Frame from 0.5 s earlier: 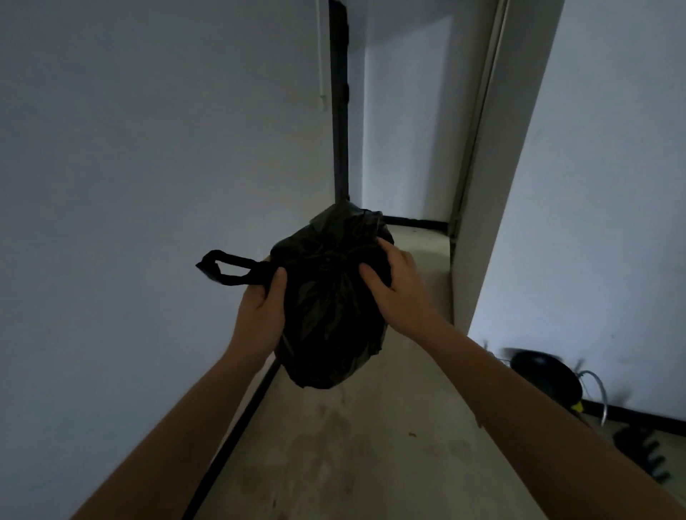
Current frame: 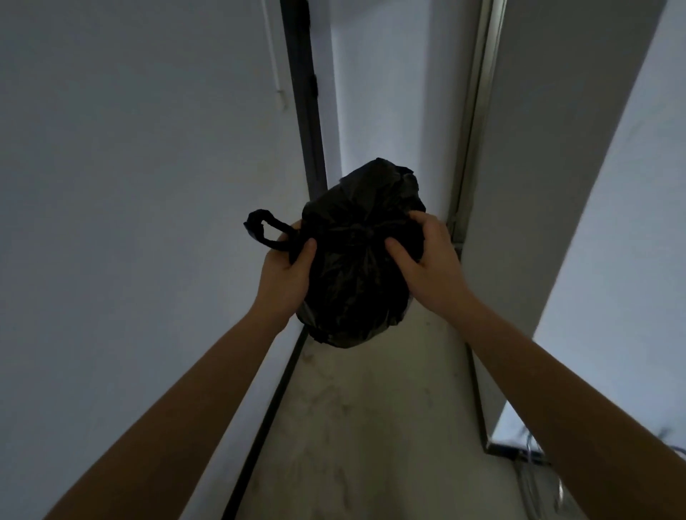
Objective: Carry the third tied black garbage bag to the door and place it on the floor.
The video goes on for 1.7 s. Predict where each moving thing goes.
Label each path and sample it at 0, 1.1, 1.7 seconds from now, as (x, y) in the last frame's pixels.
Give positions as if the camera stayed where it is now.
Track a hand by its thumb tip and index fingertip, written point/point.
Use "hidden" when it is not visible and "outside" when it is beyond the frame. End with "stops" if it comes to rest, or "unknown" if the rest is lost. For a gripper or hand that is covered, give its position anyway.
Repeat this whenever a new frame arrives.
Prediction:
tied black garbage bag: (356, 255) (322, 256) (319, 326)
left hand: (314, 238)/(318, 217) (308, 254)/(311, 263) (308, 327)/(312, 328)
right hand: (389, 240)/(405, 216) (335, 252)/(334, 253) (325, 319)/(323, 321)

